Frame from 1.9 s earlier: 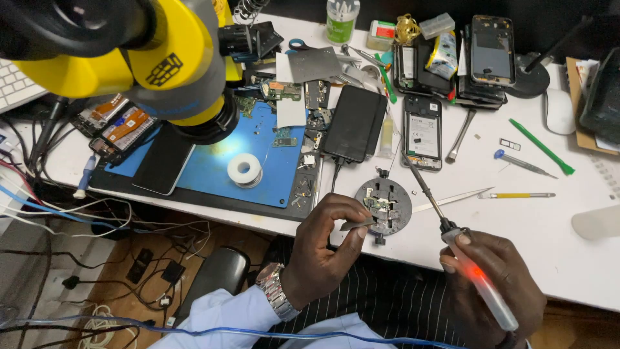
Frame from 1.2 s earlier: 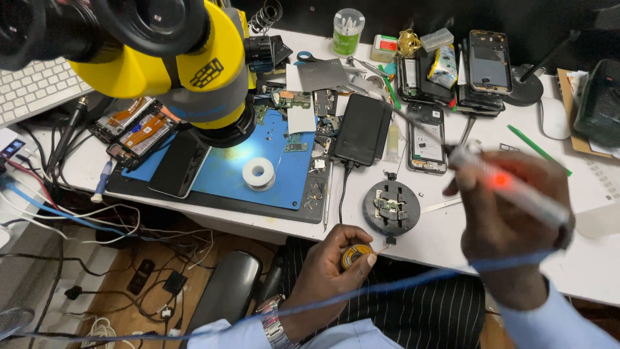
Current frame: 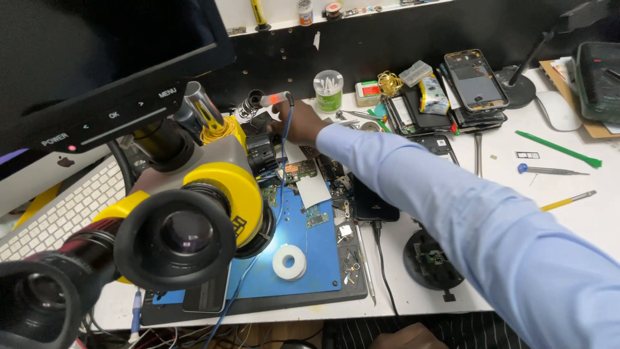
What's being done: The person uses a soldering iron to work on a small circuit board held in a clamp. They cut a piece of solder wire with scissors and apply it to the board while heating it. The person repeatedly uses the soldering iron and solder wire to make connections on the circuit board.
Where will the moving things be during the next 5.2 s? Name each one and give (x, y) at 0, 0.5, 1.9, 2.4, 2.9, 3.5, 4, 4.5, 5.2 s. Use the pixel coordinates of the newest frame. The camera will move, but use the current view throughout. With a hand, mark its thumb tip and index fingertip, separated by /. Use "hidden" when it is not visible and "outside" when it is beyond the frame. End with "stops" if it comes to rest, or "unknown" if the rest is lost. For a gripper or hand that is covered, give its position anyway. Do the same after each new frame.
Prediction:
scissors with black and blue handles: hidden hidden hidden (516, 296) (514, 300) (504, 312) (529, 306) (517, 316) (520, 320)
small yellow spool of solder wick: hidden hidden outside (469, 279) (498, 295) (483, 288) (471, 283) (479, 295) (491, 306)
left hand: (236, 279)/(242, 279) outside outside/(453, 348) (484, 265)/(489, 262) (504, 268)/(518, 272) (521, 284)/(533, 281) (501, 276)/(492, 275) (511, 294)/(514, 292) (521, 306)/(523, 295)
right hand: (271, 127)/(274, 114) (314, 112)/(308, 112) (338, 89)/(349, 101) (526, 317)/(519, 305) (559, 319)/(525, 325) outside/(506, 346) outside/(502, 325) outside/(505, 338) outside/(503, 335)

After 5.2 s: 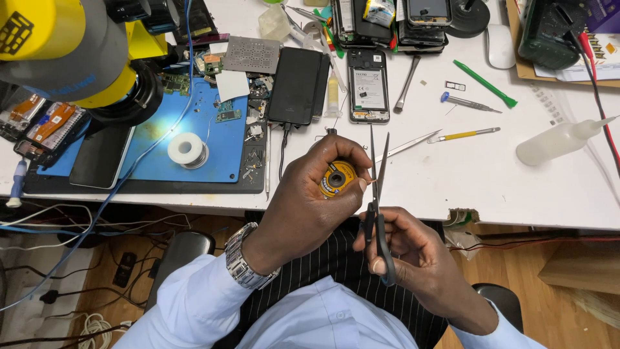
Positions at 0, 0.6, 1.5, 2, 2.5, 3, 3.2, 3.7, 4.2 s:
soldering iron with translucent handle and red light: outside outside outside outside (280, 49) (416, 170) (422, 194) (413, 175) (412, 187)
scissors with black and blue handles: (376, 208) (393, 222) hidden hidden hidden (457, 141) stops
small yellow spool of solder wick: (337, 179) (336, 194) (271, 201) (284, 204) (278, 201) (311, 177) (318, 182) stops
left hand: (364, 183)/(365, 171) (366, 199)/(367, 188) (288, 198)/(295, 192) (296, 207)/(296, 195) (288, 200)/(291, 194) (308, 181)/(315, 162) (318, 180)/(317, 174) (323, 191)/(327, 181) (328, 190)/(326, 183)
right hand: (373, 262)/(361, 221) (369, 272)/(375, 236) (399, 95)/(403, 84) outside unknown

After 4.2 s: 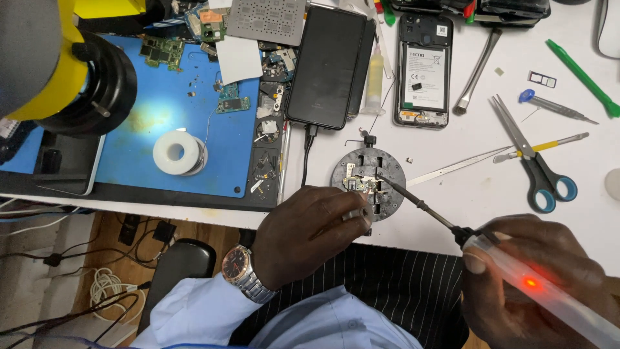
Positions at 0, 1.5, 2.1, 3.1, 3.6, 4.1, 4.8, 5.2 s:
soldering iron with translucent handle and red light: (488, 254) (482, 271) (468, 276) (457, 267) (455, 266) (455, 269) (456, 273) (456, 275)
left hand: (363, 224)/(363, 221) (344, 206)/(353, 187) (347, 206)/(361, 188) (341, 208)/(362, 191) (348, 209)/(360, 190) stops
right hand: (475, 241)/(488, 254) (462, 266)/(483, 249) (450, 275)/(474, 280) (438, 267)/(457, 261) (440, 264)/(447, 261) (434, 259)/(447, 262) (434, 261)/(444, 264) (436, 270)/(444, 273)

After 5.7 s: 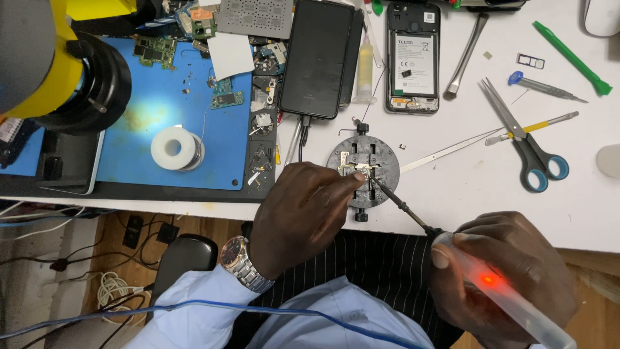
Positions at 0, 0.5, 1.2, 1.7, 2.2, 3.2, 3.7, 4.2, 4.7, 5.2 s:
soldering iron with translucent handle and red light: (454, 251) (449, 248) (448, 247) (446, 250) (446, 250) (446, 246) stops
right hand: (435, 248)/(451, 246) (431, 237)/(445, 244) (430, 240)/(444, 243) (427, 240)/(442, 245) (429, 241)/(440, 246) (427, 238)/(449, 241) (427, 237)/(442, 242) stops

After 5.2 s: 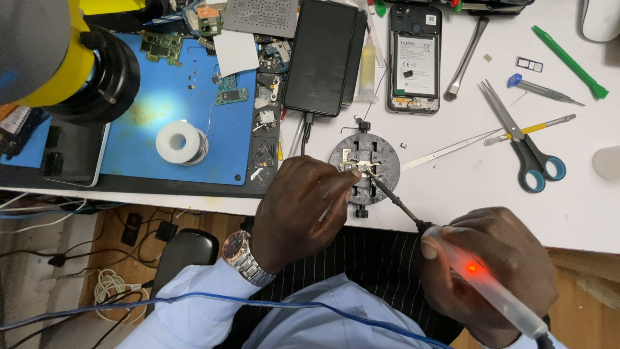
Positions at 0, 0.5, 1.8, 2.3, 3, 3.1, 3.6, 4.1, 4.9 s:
right hand: (425, 235)/(437, 240) (425, 231)/(437, 237) (432, 228)/(444, 235) (431, 229)/(450, 231) (428, 232)/(451, 231) (427, 233)/(447, 233) (421, 231)/(435, 238) stops

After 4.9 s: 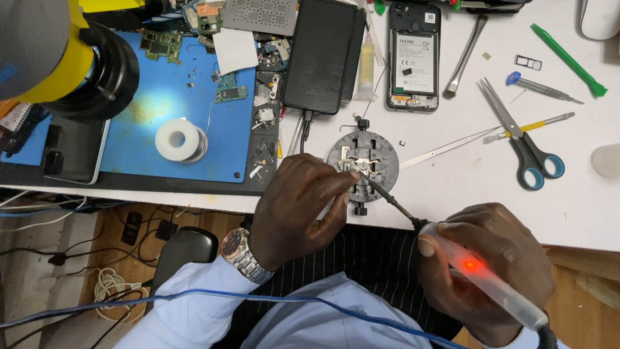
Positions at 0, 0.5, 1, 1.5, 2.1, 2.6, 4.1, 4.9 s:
soldering iron with translucent handle and red light: (439, 239) (440, 243) (464, 246) (462, 244) (450, 201) (465, 208) (461, 227) (455, 225)
small yellow spool of solder wick: hidden hidden (349, 178) (342, 175) (340, 180) (318, 142) stops
white spool of solder wire: (181, 141) (181, 141) (181, 141) (181, 141) (181, 141) (181, 141) (329, 227) (329, 226)
left hand: (344, 191)/(352, 179) (345, 194)/(353, 181) (340, 187)/(351, 181) (337, 188)/(349, 194) (343, 195)/(349, 199) (320, 164)/(328, 151) (351, 207)/(349, 214) (351, 207)/(348, 213)
right hand: (423, 229)/(435, 235) (424, 233)/(433, 242) (449, 236)/(471, 237) (448, 235)/(476, 233) (432, 201)/(439, 192) (447, 212)/(458, 201) (454, 219)/(471, 214) (447, 217)/(462, 212)

